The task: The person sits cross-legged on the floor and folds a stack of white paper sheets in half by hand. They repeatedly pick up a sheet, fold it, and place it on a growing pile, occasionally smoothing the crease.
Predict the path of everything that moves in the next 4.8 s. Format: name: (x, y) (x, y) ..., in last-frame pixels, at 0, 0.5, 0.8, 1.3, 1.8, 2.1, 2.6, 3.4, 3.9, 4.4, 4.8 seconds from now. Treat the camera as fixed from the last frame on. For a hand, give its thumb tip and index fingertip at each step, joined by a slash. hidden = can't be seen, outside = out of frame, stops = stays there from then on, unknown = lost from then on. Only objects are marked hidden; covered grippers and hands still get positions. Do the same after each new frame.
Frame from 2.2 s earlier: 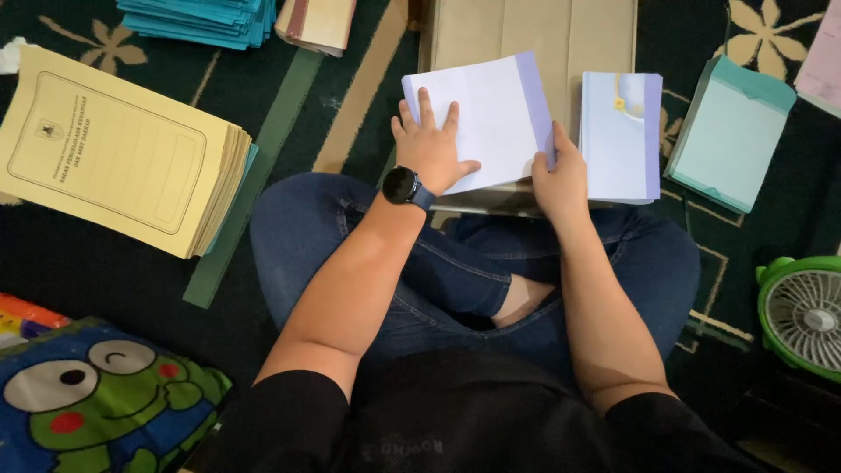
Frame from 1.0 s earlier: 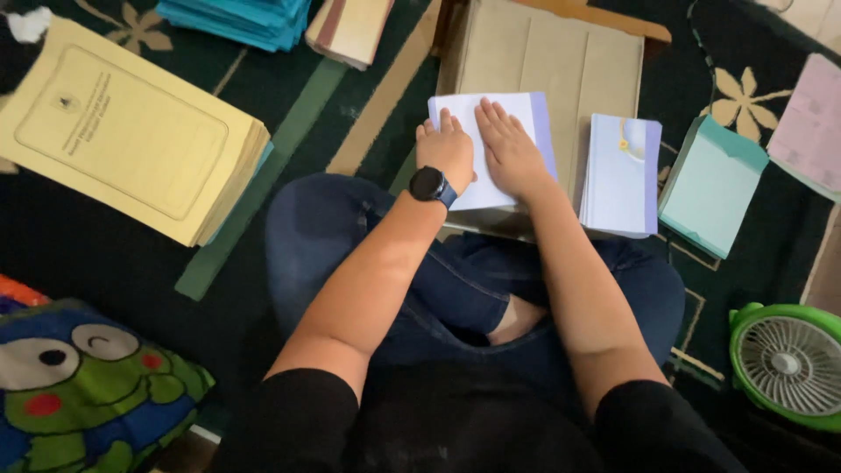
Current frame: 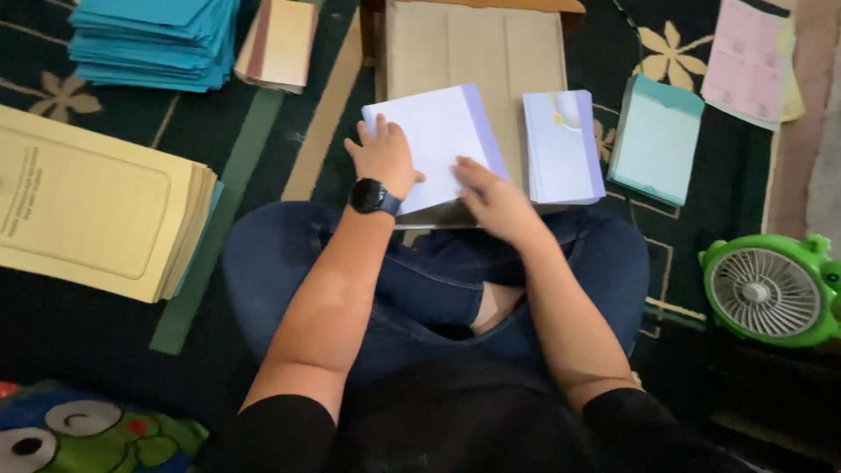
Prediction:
white folding card with purple edges: (564, 146) (560, 142) (556, 137) (461, 117) (443, 140) (438, 138) (437, 142) stops
left hand: (420, 176)/(389, 126) (445, 161)/(458, 137) (459, 136)/(459, 134) (414, 107)/(417, 100) (381, 118)/(360, 84) (447, 179)/(426, 120) (441, 188)/(411, 128) (434, 195)/(400, 123) (413, 190)/(387, 124) (415, 187)/(384, 122) (418, 175)/(384, 126)
right hand: (465, 195)/(452, 171) (535, 188)/(600, 146) (564, 162)/(587, 121) (525, 156)/(547, 123) (498, 163)/(509, 135) (497, 159)/(508, 126) (495, 162)/(507, 132) (430, 149)/(408, 121) (419, 151)/(413, 117) (430, 177)/(444, 140) (448, 170)/(486, 133)

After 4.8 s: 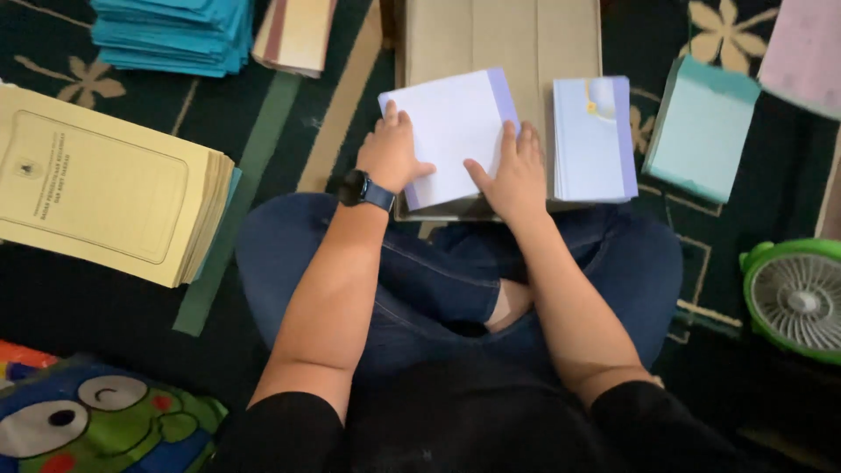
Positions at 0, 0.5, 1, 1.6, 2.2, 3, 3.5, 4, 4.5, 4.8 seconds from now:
white folding card with purple edges: (594, 138) (588, 139) (591, 136) (468, 116) (463, 133) (456, 137) stops
left hand: (434, 170)/(401, 117) (442, 136)/(424, 107) (451, 126)/(447, 108) (417, 101)/(423, 94) (413, 122)/(401, 94) (450, 177)/(423, 118) (449, 180)/(422, 121) (433, 173)/(421, 124) (432, 174)/(409, 117) (431, 173)/(408, 117)
right hand: (466, 165)/(509, 126) (574, 173)/(626, 147) (589, 168)/(637, 118) (502, 155)/(521, 115) (520, 156)/(523, 129) (522, 158)/(524, 130) (515, 165)/(532, 131) (460, 160)/(436, 129) (445, 129)/(423, 99) (447, 134)/(426, 103)

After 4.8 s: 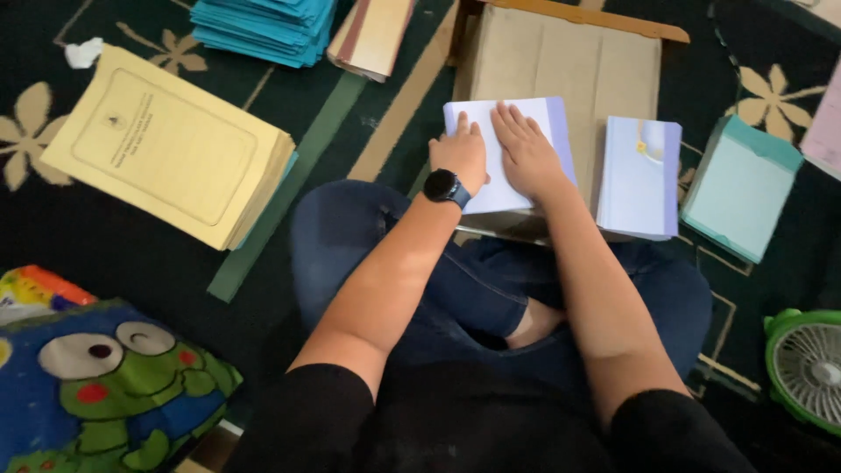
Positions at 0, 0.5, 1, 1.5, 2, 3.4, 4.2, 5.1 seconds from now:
stack of opened white sheets with purple edges: (509, 155) (509, 155) (509, 155) (509, 150) (530, 130) (547, 138) (513, 139) (513, 149)
white folding card with purple edges: (509, 155) (509, 155) (509, 155) (510, 149) (532, 130) (548, 138) (513, 139) (513, 149)
left hand: (484, 180)/(471, 125) (484, 177)/(470, 123) (483, 178)/(470, 123) (473, 131)/(438, 95) (484, 103)/(485, 80) (503, 129)/(504, 96) (480, 132)/(464, 117) (511, 138)/(514, 108)
right hand: (507, 146)/(492, 114) (512, 197)/(501, 163) (511, 180)/(496, 149) (544, 167)/(569, 138) (574, 156)/(603, 131) (579, 174)/(600, 146) (566, 171)/(582, 145) (569, 176)/(584, 148)

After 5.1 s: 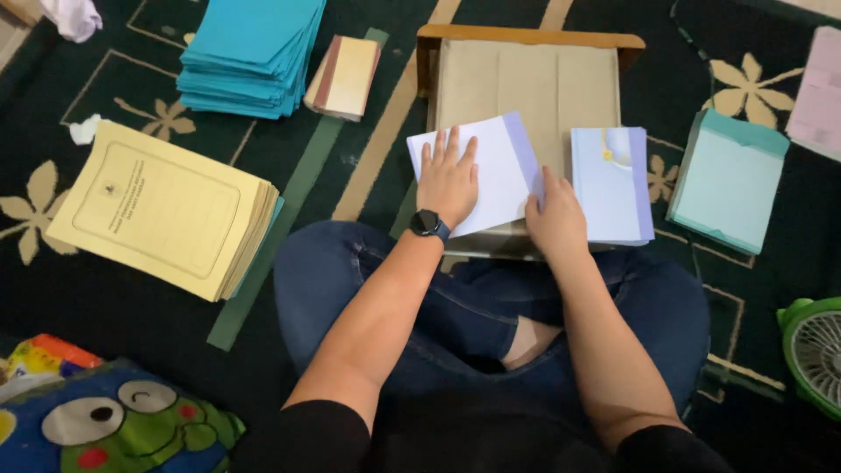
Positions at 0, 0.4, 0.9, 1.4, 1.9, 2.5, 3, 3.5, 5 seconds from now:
white folding card with purple edges: (611, 184) (611, 184) (608, 186) (533, 147) (489, 152) (476, 174) (471, 176) stops
left hand: (474, 168)/(474, 139) (454, 168)/(462, 138) (452, 166)/(464, 133) (519, 164)/(507, 155) (466, 150)/(459, 138) (433, 176)/(413, 175) (435, 184)/(415, 186) (434, 181)/(416, 186) (442, 168)/(434, 133)
right hand: (534, 198)/(545, 169) (598, 207)/(632, 193) (573, 220)/(633, 190) (522, 216)/(519, 194) (546, 186)/(566, 156) (539, 185)/(544, 160) (538, 184)/(542, 162) (538, 186)/(542, 164) (481, 210)/(468, 183)

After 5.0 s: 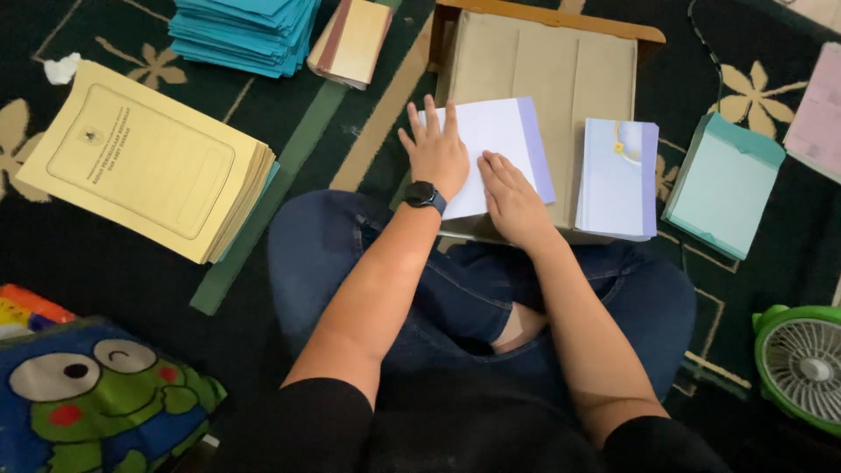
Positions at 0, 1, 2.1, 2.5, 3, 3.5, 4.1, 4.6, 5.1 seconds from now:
white folding card with purple edges: (619, 177) (619, 177) (543, 150) (521, 114) (489, 144) stops
left hand: (452, 141)/(448, 103) (445, 129)/(448, 75) (512, 143)/(502, 132) (471, 110)/(478, 103) (409, 106)/(413, 104) (426, 136)/(420, 130) (425, 137)/(422, 147) (425, 137)/(421, 135) (423, 138)/(421, 138)
right hand: (488, 188)/(478, 160) (550, 184)/(546, 159) (499, 195)/(498, 173) (587, 157)/(598, 137) (547, 175)/(553, 153) (546, 177)/(556, 154) (546, 182)/(553, 156) (545, 183)/(555, 156) (551, 180)/(576, 147)

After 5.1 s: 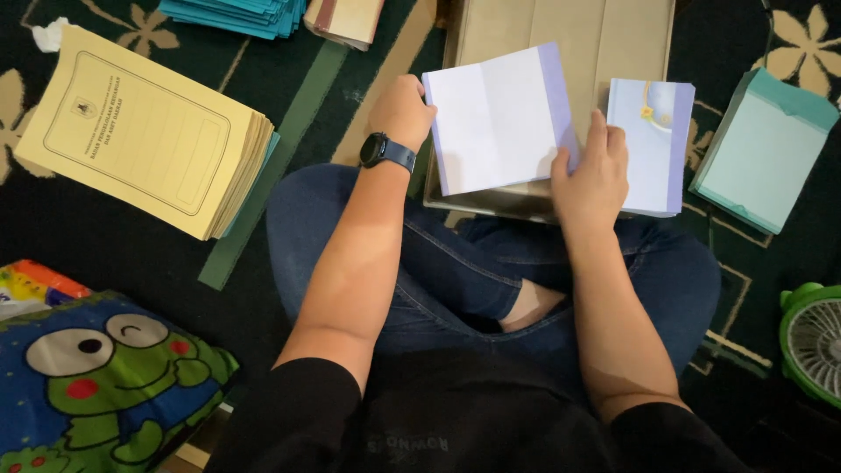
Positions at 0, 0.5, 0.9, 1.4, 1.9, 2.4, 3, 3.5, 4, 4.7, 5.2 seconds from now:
stack of opened white sheets with purple edges: (497, 163) (497, 163) (497, 163) (497, 163) (499, 129) (504, 123) (497, 126) (497, 126) (497, 126) hidden hidden
white folding card with purple edges: (648, 146) (648, 146) (648, 146) (648, 146) (648, 146) (648, 146) (644, 144) (636, 133) (613, 119) (505, 100) (503, 125)
left hand: (427, 106)/(425, 105) (425, 101)/(420, 85) (461, 103)/(461, 66) (463, 99)/(463, 65) (440, 101)/(407, 68) (444, 115)/(419, 92) (450, 108)/(424, 68) (446, 92)/(422, 62) (525, 99)/(530, 108) (453, 86)/(446, 66) (451, 125)/(431, 91)
right hand: (567, 152)/(597, 113) (503, 170)/(494, 144) (499, 167)/(490, 137) (493, 126)/(479, 88) (541, 144)/(552, 109) (544, 141)/(572, 107) (605, 177)/(694, 137) (597, 182)/(683, 137) (576, 162)/(574, 137) (580, 139)/(591, 115) (573, 160)/(586, 127)

